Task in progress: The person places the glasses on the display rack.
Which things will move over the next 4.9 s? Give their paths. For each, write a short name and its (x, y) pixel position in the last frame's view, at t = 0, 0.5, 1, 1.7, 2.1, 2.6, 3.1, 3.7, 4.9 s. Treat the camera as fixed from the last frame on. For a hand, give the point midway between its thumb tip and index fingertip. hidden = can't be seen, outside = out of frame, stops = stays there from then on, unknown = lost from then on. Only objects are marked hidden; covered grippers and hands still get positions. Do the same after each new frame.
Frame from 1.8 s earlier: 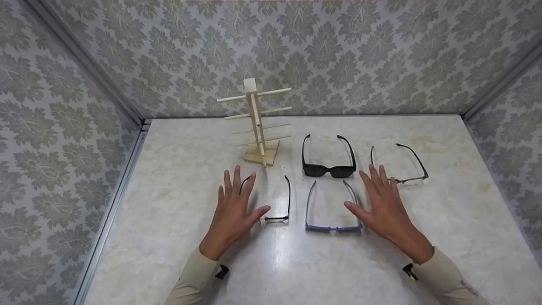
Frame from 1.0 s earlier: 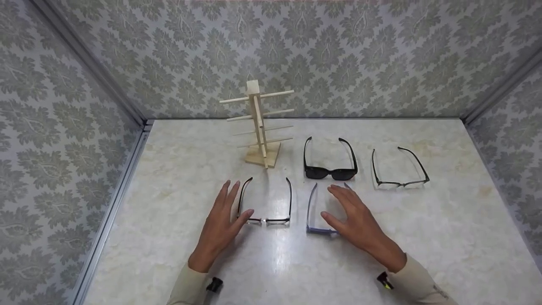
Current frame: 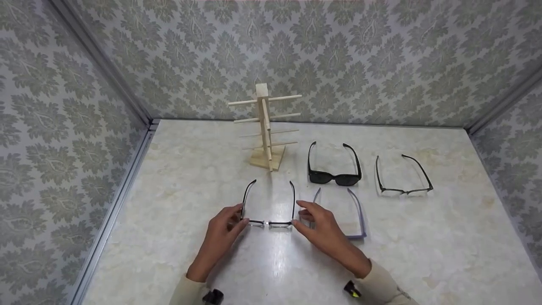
thin black-framed eyeglasses: (267, 223) (267, 223) (267, 222) (271, 211) (273, 206) (276, 199) (274, 192) (272, 182) (270, 167)
left hand: (243, 210) (245, 212) (245, 212) (247, 202) (249, 197) (250, 191) (249, 184) (247, 175) (246, 159)
right hand: (289, 210) (283, 213) (283, 215) (288, 202) (291, 195) (293, 189) (290, 180) (288, 171) (286, 156)

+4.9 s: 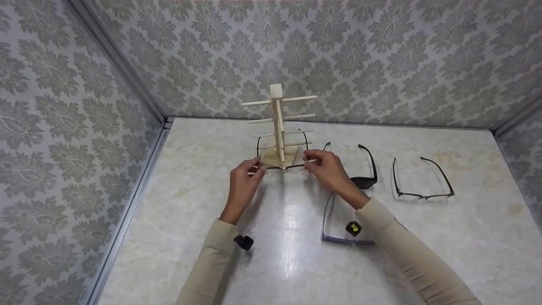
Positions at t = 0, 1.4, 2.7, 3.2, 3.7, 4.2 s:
left hand: (259, 160) (253, 161) (292, 200) (307, 210) (318, 218) (324, 220)
right hand: (299, 157) (304, 156) (343, 186) (362, 200) (374, 214) (371, 224)

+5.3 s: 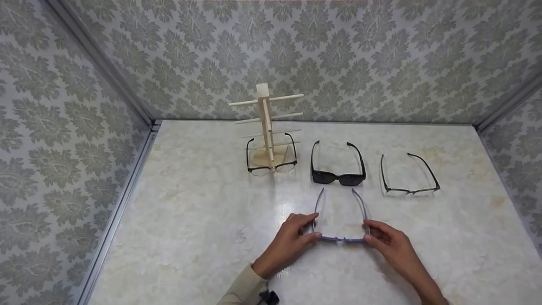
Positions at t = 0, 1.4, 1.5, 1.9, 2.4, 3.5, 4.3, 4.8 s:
blue-framed sunglasses: (340, 240) (324, 227) (321, 225) (310, 220) (298, 212) (279, 188) (271, 172) (271, 164)
left hand: (315, 221) (298, 212) (294, 210) (282, 207) (271, 200) (250, 174) (243, 157) (242, 149)
right hand: (358, 225) (341, 213) (337, 212) (327, 205) (316, 196) (298, 173) (291, 158) (289, 151)

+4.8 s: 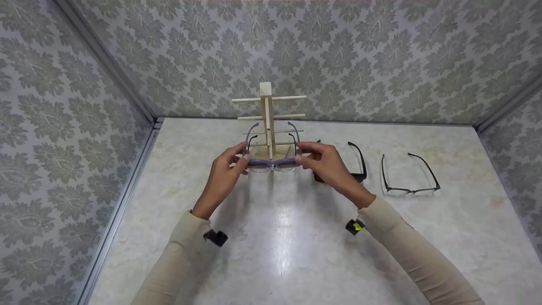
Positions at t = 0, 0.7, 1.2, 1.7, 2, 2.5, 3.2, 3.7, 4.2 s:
left hand: (244, 147) (244, 138) (244, 139) (236, 141) (231, 153) (248, 173) (281, 188) (295, 189) (301, 181)
right hand: (290, 149) (288, 141) (288, 141) (297, 141) (310, 148) (322, 159) (352, 172) (360, 177) (357, 174)

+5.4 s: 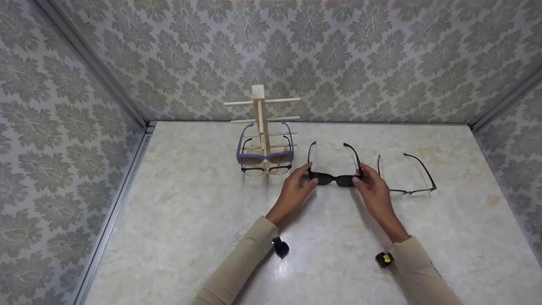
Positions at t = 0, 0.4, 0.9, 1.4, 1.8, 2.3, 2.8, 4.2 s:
black sunglasses: (335, 179) (335, 178) (337, 181) (338, 184) (336, 188) (334, 190) (327, 193) (309, 196)
left hand: (309, 168) (309, 166) (309, 169) (309, 170) (308, 172) (302, 176) (295, 179) (275, 183)
right hand: (351, 169) (350, 170) (353, 172) (356, 176) (356, 178) (354, 180) (347, 183) (332, 184)

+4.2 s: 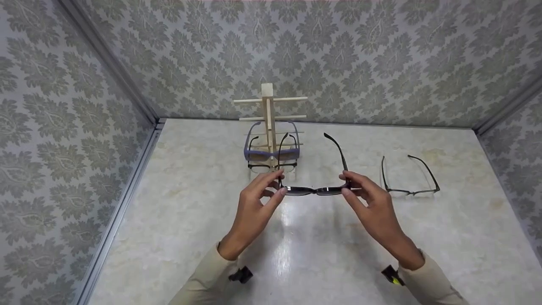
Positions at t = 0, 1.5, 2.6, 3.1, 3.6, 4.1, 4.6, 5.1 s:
black sunglasses: (314, 191) (286, 175) (277, 157) (272, 150) (272, 143) (270, 138) stops
left hand: (281, 178) (251, 164) (242, 144) (238, 135) (239, 129) (238, 124) stops
right hand: (336, 181) (311, 163) (300, 145) (295, 137) (295, 131) (294, 126) stops

